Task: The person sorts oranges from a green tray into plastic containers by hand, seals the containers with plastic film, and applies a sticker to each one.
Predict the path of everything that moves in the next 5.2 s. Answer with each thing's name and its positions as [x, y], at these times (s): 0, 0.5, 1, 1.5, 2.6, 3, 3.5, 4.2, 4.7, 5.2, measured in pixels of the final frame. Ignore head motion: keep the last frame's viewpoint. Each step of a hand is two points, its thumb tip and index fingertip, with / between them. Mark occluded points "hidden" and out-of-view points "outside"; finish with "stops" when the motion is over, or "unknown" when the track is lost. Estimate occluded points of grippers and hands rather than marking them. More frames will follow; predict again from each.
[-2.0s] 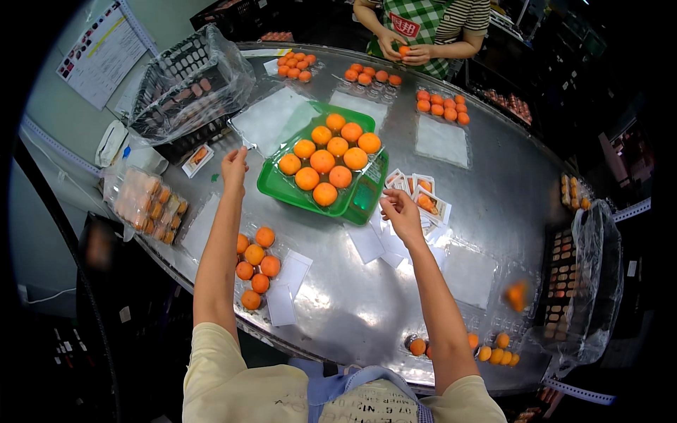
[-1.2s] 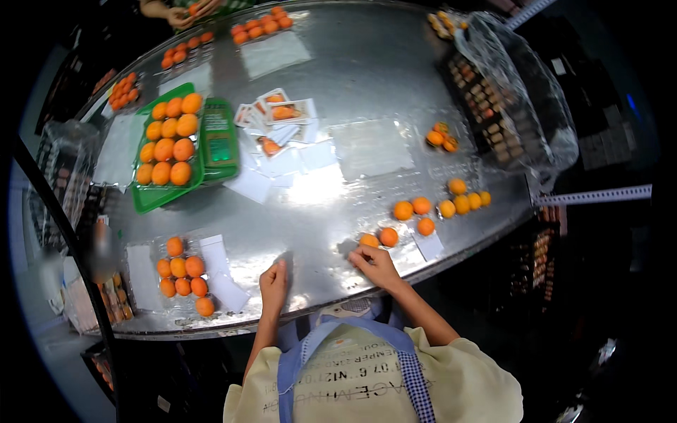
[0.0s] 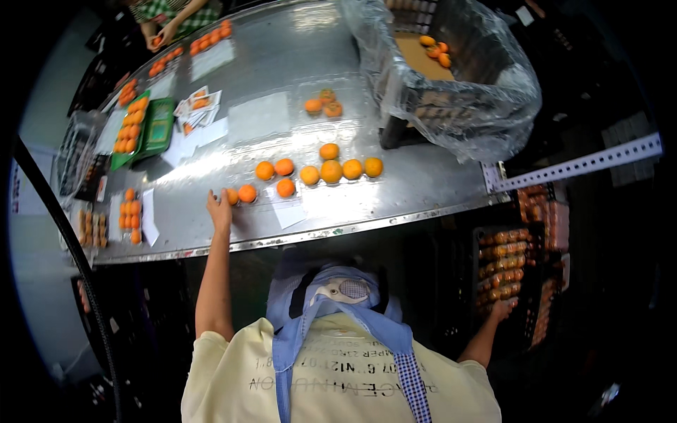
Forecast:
clear clamshell container of yellowish fruit: [500, 293] [503, 322] [529, 315] [233, 217] [198, 202] [194, 201] [205, 207] [193, 205] [206, 196] [208, 194]
white foam liner sheet: hidden hidden [531, 315] [232, 218] [197, 200] [193, 199] [202, 210] [188, 205] [202, 197] [204, 195]
left hand: [221, 192]/[208, 192] [222, 215]/[212, 213] [230, 217]/[220, 212] [196, 227]/[205, 216] [185, 239]/[183, 239] [182, 233]/[180, 235] [177, 183]/[178, 181] [174, 230]/[167, 224] [190, 238]/[186, 232] [192, 232]/[187, 228]
right hand: [499, 296]/[508, 305] [516, 322]/[510, 329] [525, 331]/[535, 328] [240, 234]/[249, 217] [191, 235]/[177, 219] [181, 228]/[171, 212] [211, 215]/[227, 208] [185, 239]/[174, 228] [186, 237]/[180, 230] [185, 234]/[180, 228]

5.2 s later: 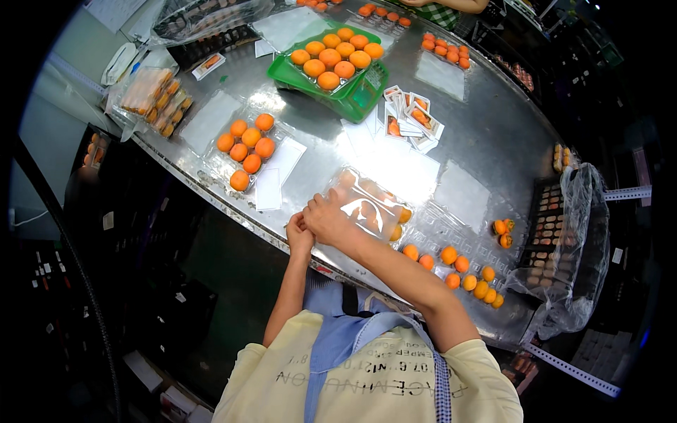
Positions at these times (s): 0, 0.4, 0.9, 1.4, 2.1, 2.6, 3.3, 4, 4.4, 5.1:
white foam liner sheet: [364, 206] [363, 203] [380, 185] [381, 180] [391, 169] [398, 168] [396, 165] stops
left hand: [314, 222]/[308, 211] [316, 223]/[310, 214] [314, 224]/[308, 213] [314, 225]/[309, 214] [313, 227]/[309, 216] [313, 228]/[308, 217] [314, 227]/[310, 216] [317, 227]/[313, 215] [311, 216]/[309, 200] [357, 216]/[363, 191]
right hand: [314, 225]/[312, 214] [361, 176]/[350, 160] [398, 182]/[393, 156] [417, 185]/[403, 171] [418, 165]/[414, 160] [414, 154]/[417, 153] [395, 172]/[394, 161] [362, 217]/[362, 201] [358, 220]/[361, 208] [356, 215]/[369, 199]

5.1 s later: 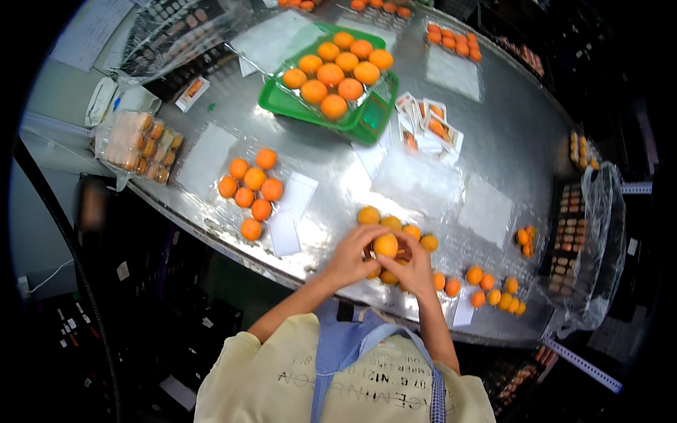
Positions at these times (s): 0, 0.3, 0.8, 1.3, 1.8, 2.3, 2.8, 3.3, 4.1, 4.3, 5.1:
large yellowish orange: [386, 245] [391, 238] [394, 235] [394, 237] [392, 165] [340, 41] [333, 56] [327, 51] stops
small bright orange: [329, 51] [329, 51] [329, 51] [331, 58] [319, 39] [342, 225] [355, 241] [349, 229] [415, 255] [410, 263] [406, 259]
left hand: [381, 256]/[385, 230] [384, 253]/[387, 217] [321, 97]/[318, 86] [334, 61]/[320, 55] [323, 45]/[313, 37] [338, 231]/[343, 211] [352, 245]/[356, 228] [349, 231]/[348, 217] [356, 250]/[353, 237] [353, 259]/[350, 247] [364, 272]/[362, 254]
right hand: [380, 256]/[391, 233] [387, 250]/[395, 228] [391, 248]/[399, 227] [390, 249]/[398, 228] [387, 181]/[400, 150] [340, 53]/[349, 34] [339, 58]/[333, 45] [370, 196]/[369, 175] [409, 269]/[422, 243] [406, 276]/[418, 251] [404, 273]/[415, 252]

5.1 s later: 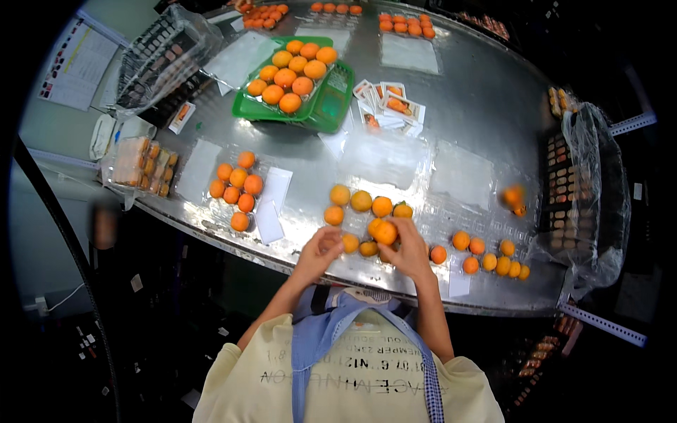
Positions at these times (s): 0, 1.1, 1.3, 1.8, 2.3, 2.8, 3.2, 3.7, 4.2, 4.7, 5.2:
clear clamshell container of yellowish fruit: [367, 223] [370, 225] [368, 226] [360, 226] [361, 230] [437, 183] [512, 147] [501, 133] stops
clear clamshell container of orange fruit: [292, 75] [292, 75] [292, 75] [292, 75] [292, 75] [292, 75] [292, 75] [292, 75] [292, 79] [321, 132] [344, 210]
white foam liner sheet: [384, 159] [383, 156] [384, 160] [359, 224] [360, 230] [435, 183] [512, 142] [501, 129] stops
large yellowish orange: [282, 59] [282, 59] [282, 59] [282, 59] [282, 59] [282, 59] [282, 59] [282, 59] [283, 63] [329, 110] [359, 189]
small bright orange: [385, 233] [358, 223] [358, 223] hidden hidden hidden hidden hidden hidden hidden hidden
left hand: [342, 247]/[340, 231] [342, 178]/[341, 169] [336, 182]/[338, 173] [330, 222]/[324, 206] [334, 240]/[329, 223] [362, 233]/[359, 213] [300, 178]/[295, 172] [220, 81]/[214, 92] [222, 65]/[223, 68] [262, 78]/[264, 72] [322, 167]/[324, 159]
right hand: [381, 245]/[389, 222] [418, 246]/[419, 240] [421, 258]/[421, 253] [396, 262]/[392, 261] [389, 249]/[385, 240] [475, 198]/[468, 188] [523, 156]/[520, 154] [465, 133]/[470, 130] [336, 76]/[337, 80] [387, 169]/[388, 171] [374, 256]/[369, 257]

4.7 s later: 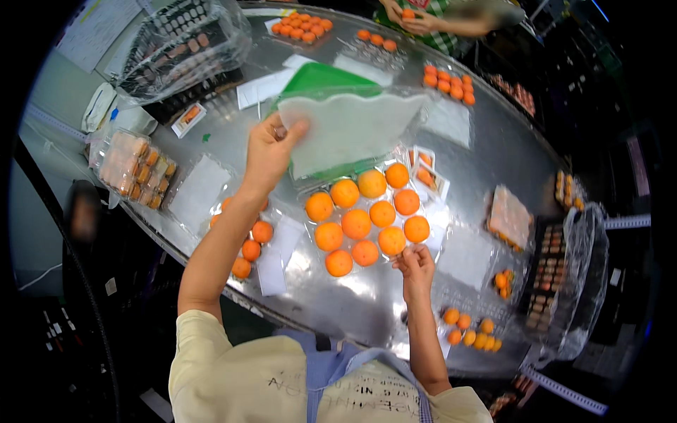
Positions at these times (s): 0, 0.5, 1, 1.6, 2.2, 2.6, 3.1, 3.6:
clear clamshell container of orange fruit: [366, 219] [357, 281] stops
large yellowish orange: [371, 183] [373, 260] hidden hidden hidden hidden hidden hidden
left hand: [306, 124]/[309, 115] [341, 230]/[345, 223] [309, 284]/[330, 279] [327, 299]/[330, 297] [326, 286]/[326, 290] [327, 286]/[327, 288] [328, 290]/[330, 292] [312, 278]/[309, 276]
right hand: [406, 248]/[406, 249] [370, 318]/[364, 316] [398, 305]/[394, 305] [387, 307]/[383, 311] [374, 318]/[372, 322] [370, 309]/[363, 308] [370, 304]/[367, 307] [392, 306]/[388, 304]

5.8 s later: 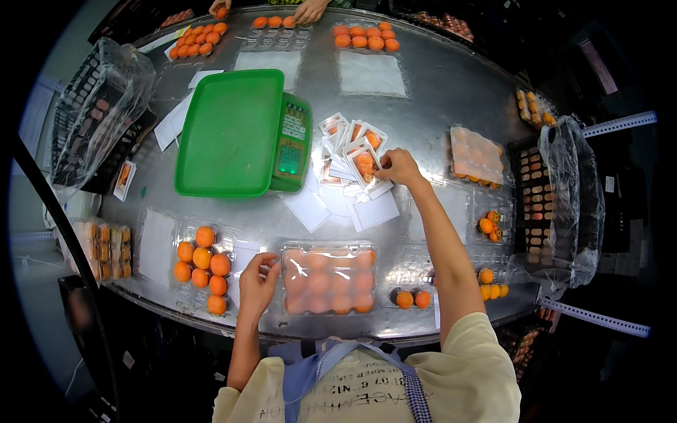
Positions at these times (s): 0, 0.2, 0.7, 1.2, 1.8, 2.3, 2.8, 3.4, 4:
fruit picture sticker with white backing: [366, 166] [362, 170] [332, 248] [345, 288] [340, 304] [347, 312] [337, 320] [334, 316] [319, 304]
left hand: [279, 267]/[276, 256] [307, 260]/[307, 248] [324, 235]/[322, 229] [344, 283]/[336, 267] [337, 291]/[335, 281] [340, 293]/[336, 281] [341, 299]/[336, 290] [327, 291]/[327, 299] [299, 257]/[310, 262]
right hand: [377, 173]/[386, 165] [376, 173]/[381, 169] [368, 244]/[364, 234] [352, 272]/[353, 266] [349, 287]/[351, 279] [356, 287]/[357, 281] [351, 296]/[353, 289] [347, 299]/[349, 302] [346, 318]/[350, 321]

